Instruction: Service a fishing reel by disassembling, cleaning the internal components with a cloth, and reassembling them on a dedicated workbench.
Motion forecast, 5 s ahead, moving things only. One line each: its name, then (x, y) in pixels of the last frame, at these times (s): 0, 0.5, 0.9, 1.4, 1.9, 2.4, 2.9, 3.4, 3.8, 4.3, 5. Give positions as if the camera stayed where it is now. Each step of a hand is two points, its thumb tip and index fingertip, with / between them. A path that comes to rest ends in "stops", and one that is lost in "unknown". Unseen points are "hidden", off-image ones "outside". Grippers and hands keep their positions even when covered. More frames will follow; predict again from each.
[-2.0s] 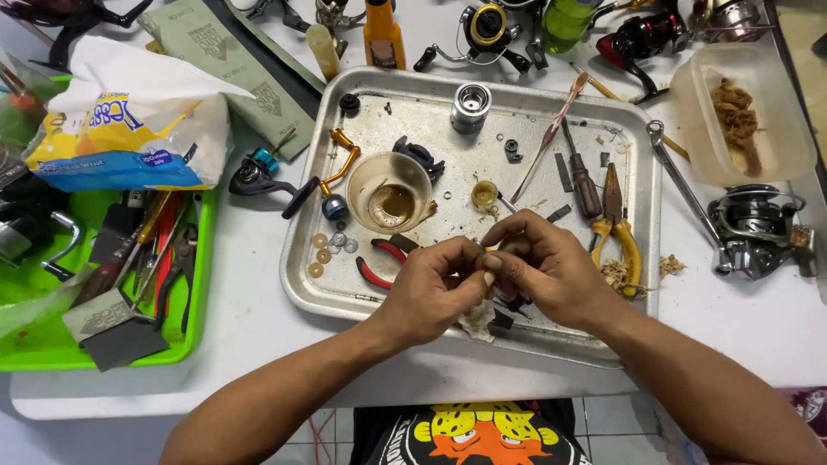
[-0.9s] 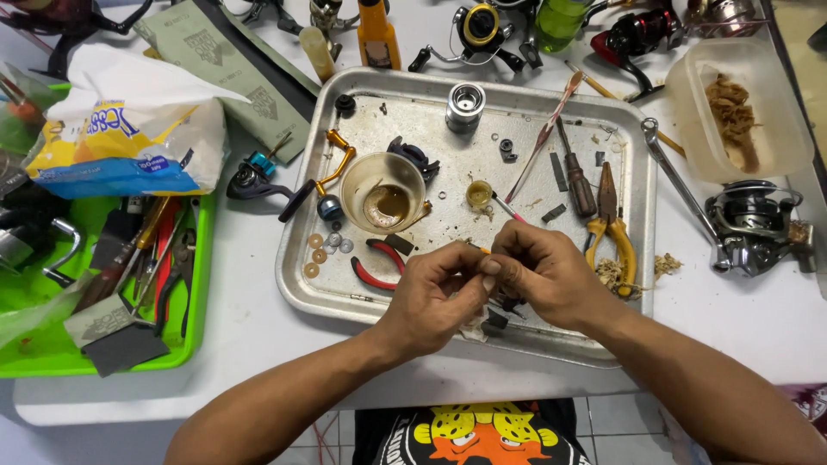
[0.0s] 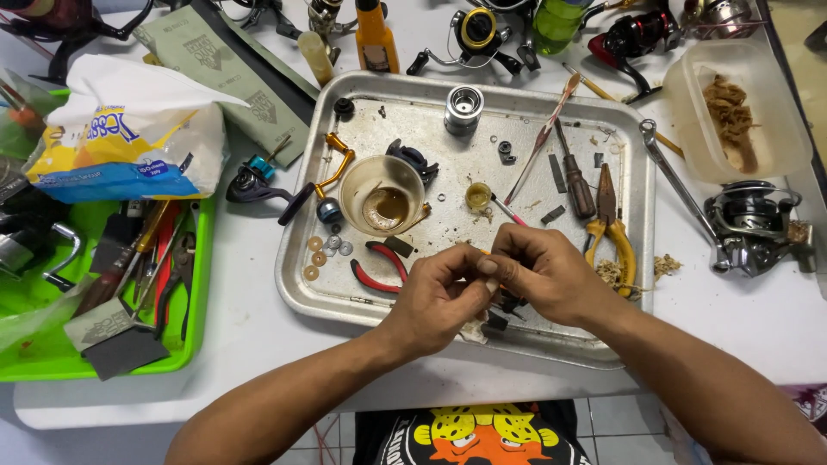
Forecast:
tiny metal reel part: hidden hidden hidden hidden hidden (482, 266) (481, 270) (484, 255) (472, 248) (474, 251) (477, 256)
left hand: (490, 284)/(494, 279) (490, 285)/(493, 278) (487, 281)/(491, 275) (487, 275)/(491, 271) (496, 276)/(496, 277) (479, 275)/(476, 277) (481, 281)/(475, 282) (485, 266)/(479, 267) (471, 253)/(467, 258) (486, 267)/(479, 269) (474, 258)/(471, 260)
right hand: (481, 261)/(498, 280) (476, 257)/(493, 281) (477, 255)/(491, 276) (476, 253)/(491, 271) (485, 239)/(494, 271) (503, 239)/(497, 262) (486, 274)/(484, 287) (492, 255)/(485, 270) (510, 235)/(487, 235) (488, 255)/(491, 252) (517, 256)/(513, 253)

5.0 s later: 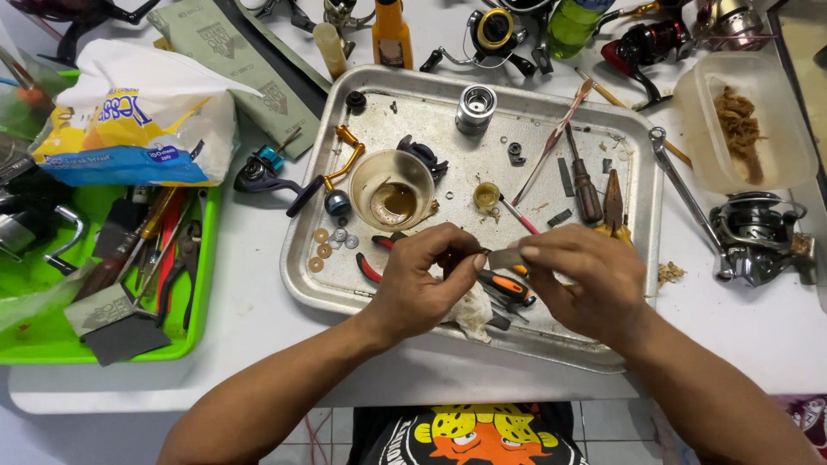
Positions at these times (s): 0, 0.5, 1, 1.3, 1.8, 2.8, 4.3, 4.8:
left hand: (483, 256)/(480, 258) (485, 284)/(486, 283) (489, 287)/(488, 285) (493, 285)/(489, 283) (494, 277)/(486, 278) (497, 278)/(492, 282) (495, 280)/(487, 286) (493, 280)/(486, 286)
right hand: (526, 255)/(523, 252) (520, 258)/(524, 263) (504, 267)/(508, 240) (503, 273)/(501, 262) (514, 264)/(513, 250) (494, 262)/(493, 265) (493, 265)/(495, 284) (498, 271)/(495, 286)

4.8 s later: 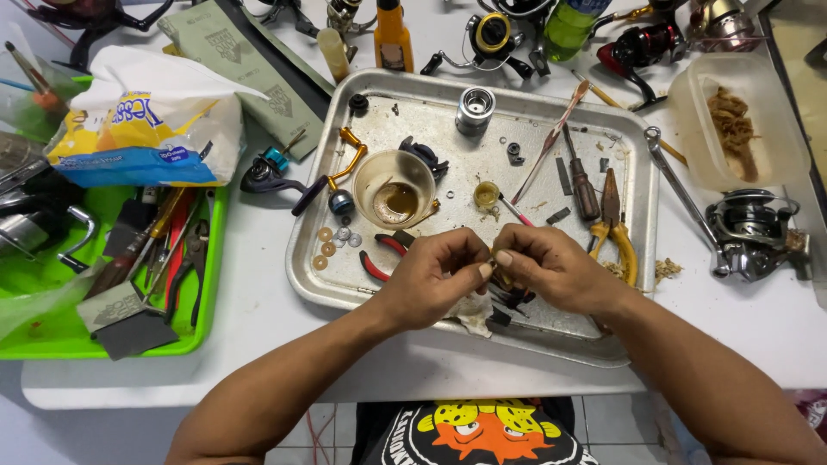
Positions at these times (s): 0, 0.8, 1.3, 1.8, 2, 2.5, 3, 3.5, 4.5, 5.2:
metal work tray: (481, 214) (491, 228) (485, 240) (489, 233) stops
small folded sandpaper piece: (498, 260) (539, 239) (527, 248) (514, 259) (508, 264) (508, 261) (506, 256) (503, 251) (517, 246) (506, 245)
left hand: (493, 267)/(485, 273) (375, 287)/(375, 289) (387, 312)/(383, 315) (510, 277)/(503, 283) (509, 285)/(502, 292) (507, 280)/(502, 287) (506, 276)/(502, 284) (506, 276)/(502, 281) (497, 269)/(496, 275) (513, 279)/(511, 283)
right hand: (497, 259)/(495, 275) (529, 236)/(535, 251) (532, 220)/(531, 238) (525, 258)/(525, 281) (507, 265)/(510, 282) (508, 269)/(507, 285) (508, 258)/(509, 280) (506, 257)/(508, 279) (520, 244)/(510, 262) (504, 249)/(512, 274)

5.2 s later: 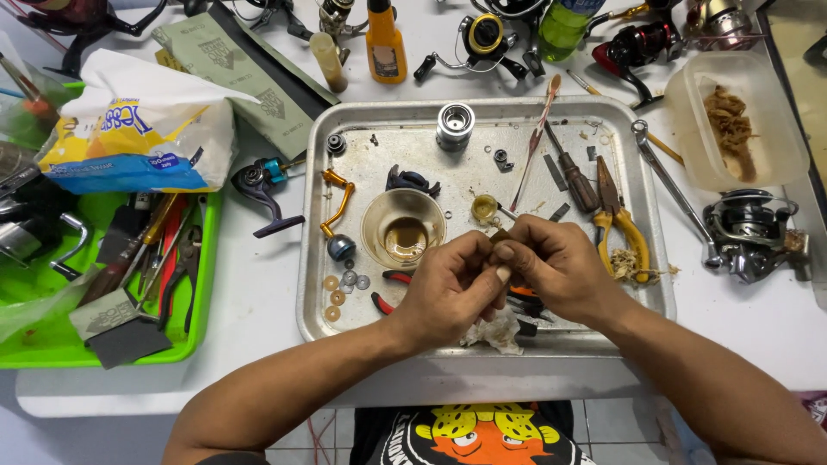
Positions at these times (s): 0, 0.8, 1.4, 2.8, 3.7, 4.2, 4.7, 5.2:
small folded sandpaper piece: (500, 239) (499, 235) (499, 235) (512, 237) (510, 234) (521, 234) (512, 266) (514, 259)
left hand: (508, 273)/(505, 277) (510, 269)/(508, 274) (509, 268)/(511, 270) (498, 254)/(500, 260) (509, 267)/(512, 269) (509, 269)/(507, 272) (503, 264)/(504, 261) (508, 268)/(512, 267)
right hand: (499, 243)/(507, 268) (498, 235)/(507, 266) (498, 238)/(505, 262) (514, 223)/(511, 250) (497, 246)/(503, 269) (523, 224)/(523, 260) (510, 271)/(516, 288) (518, 265)/(534, 296)

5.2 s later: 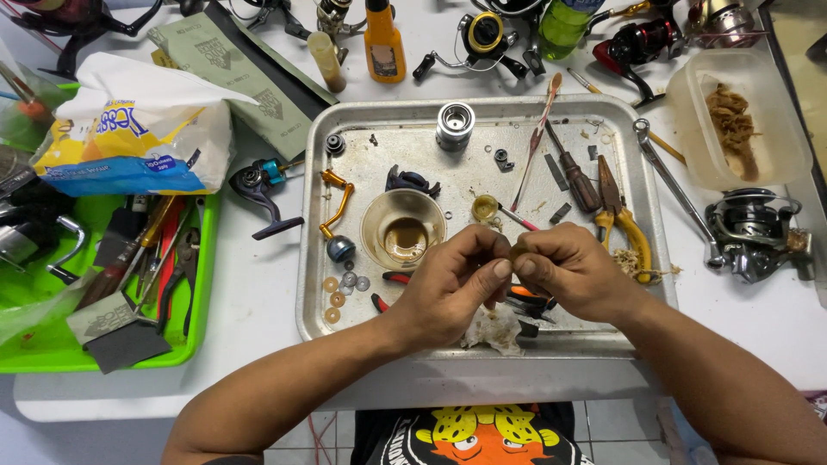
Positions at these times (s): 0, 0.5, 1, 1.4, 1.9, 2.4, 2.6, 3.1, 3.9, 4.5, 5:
small folded sandpaper piece: (513, 256) (504, 250) (508, 247) (499, 242) (503, 247) (499, 247) (495, 243) (516, 209) (518, 231) (518, 237) (500, 232)
left hand: (507, 265)/(511, 264) (510, 275)/(512, 271) (508, 265)/(514, 269) (503, 266)/(508, 267) (502, 263)/(513, 265) (505, 263)/(514, 267) (506, 266)/(513, 269) (508, 258)/(512, 261) (509, 254)/(502, 261) (497, 258)/(494, 269) (507, 265)/(500, 278)
right hand: (517, 262)/(533, 293) (504, 255)/(527, 289) (515, 254)/(537, 291) (504, 246)/(529, 289) (498, 259)/(526, 299) (494, 257)/(516, 300) (492, 252)/(516, 305) (522, 209)/(521, 259) (511, 233)/(507, 255) (522, 228)/(497, 211) (506, 249)/(504, 247)

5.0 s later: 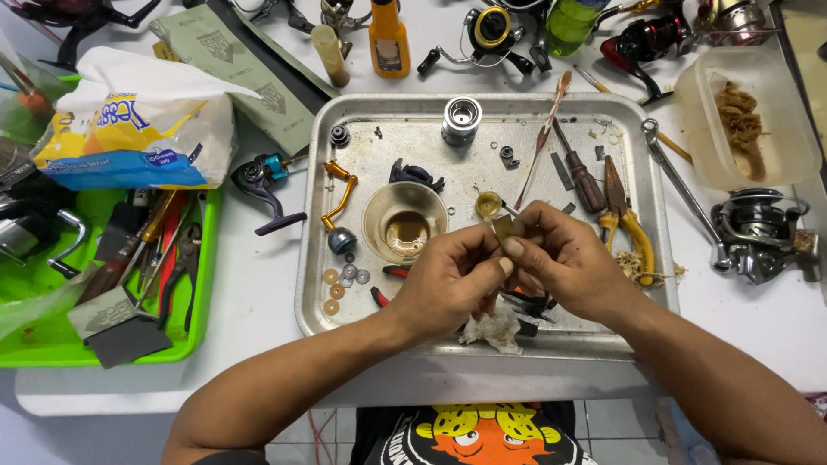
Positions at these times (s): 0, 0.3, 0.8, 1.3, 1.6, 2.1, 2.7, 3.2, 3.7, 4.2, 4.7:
small folded sandpaper piece: (504, 230) (505, 228) (510, 226) (512, 228) (514, 226) (517, 225) (521, 229) (520, 230) (513, 228) (532, 218) (512, 233)
left hand: (511, 263)/(504, 277) (516, 264)/(505, 280) (513, 265)/(506, 279) (512, 261)/(509, 274) (512, 264)/(508, 276) (508, 259)/(504, 275) (506, 257)/(501, 271) (504, 257)/(508, 273) (514, 267)/(512, 280) (498, 251)/(497, 268) (510, 260)/(503, 279)
right hand: (510, 247)/(507, 246) (508, 245)/(505, 260) (509, 242)/(506, 259) (507, 243)/(505, 257) (507, 241)/(500, 255) (506, 237)/(500, 256) (510, 243)/(508, 259) (509, 243)/(504, 262) (511, 245)/(506, 264) (527, 228)/(520, 255) (508, 247)/(508, 274)

